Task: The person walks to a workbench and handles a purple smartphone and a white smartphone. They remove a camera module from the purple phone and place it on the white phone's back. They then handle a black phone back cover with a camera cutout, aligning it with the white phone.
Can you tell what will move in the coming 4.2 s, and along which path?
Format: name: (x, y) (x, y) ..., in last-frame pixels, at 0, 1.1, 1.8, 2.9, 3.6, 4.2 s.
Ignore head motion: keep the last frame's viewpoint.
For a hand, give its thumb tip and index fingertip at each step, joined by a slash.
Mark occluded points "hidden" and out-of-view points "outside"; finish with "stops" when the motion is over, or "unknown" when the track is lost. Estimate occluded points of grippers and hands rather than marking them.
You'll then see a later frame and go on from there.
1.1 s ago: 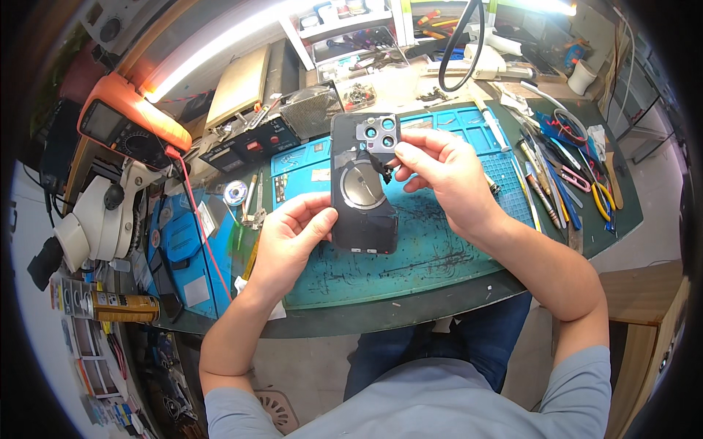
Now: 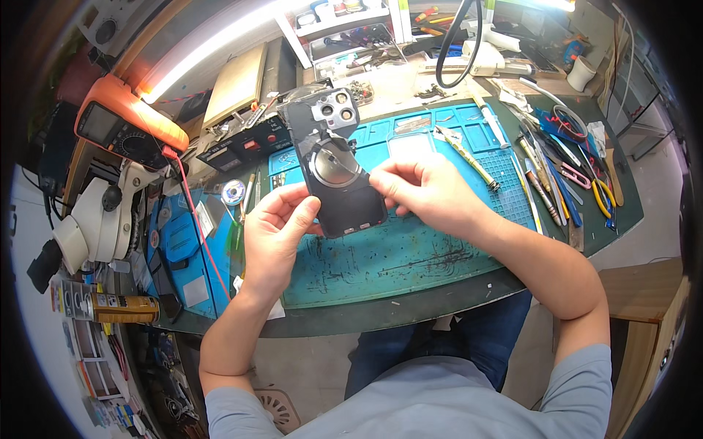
black phone back cover: (335, 165) (333, 163) (331, 162) (353, 175) (355, 170) (349, 169)
left hand: (313, 201)/(314, 188) (314, 200)/(314, 185) (309, 198)/(311, 181) (325, 208)/(328, 207) (320, 208)/(326, 201) (319, 209)/(325, 199)
right hand: (378, 178)/(371, 184) (384, 186)/(384, 188) (382, 186)/(381, 188) (374, 203)/(371, 184) (380, 189)/(372, 174) (377, 190)/(368, 174)

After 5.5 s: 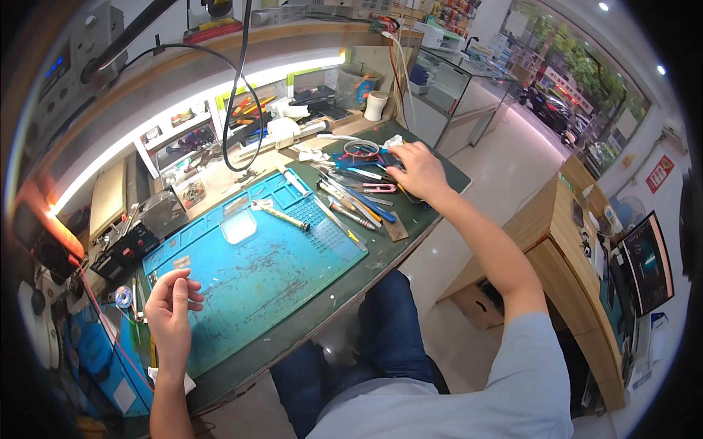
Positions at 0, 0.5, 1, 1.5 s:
blue plastic film with red strips: (367, 155) (361, 145) (542, 159) (385, 274)
left hand: (181, 280)/(188, 273) (180, 281)/(186, 272) (176, 282)/(181, 273) (175, 300)/(177, 287)
right hand: (391, 170)/(394, 153) (382, 131)/(376, 129) (515, 175)/(509, 165) (394, 269)/(396, 270)

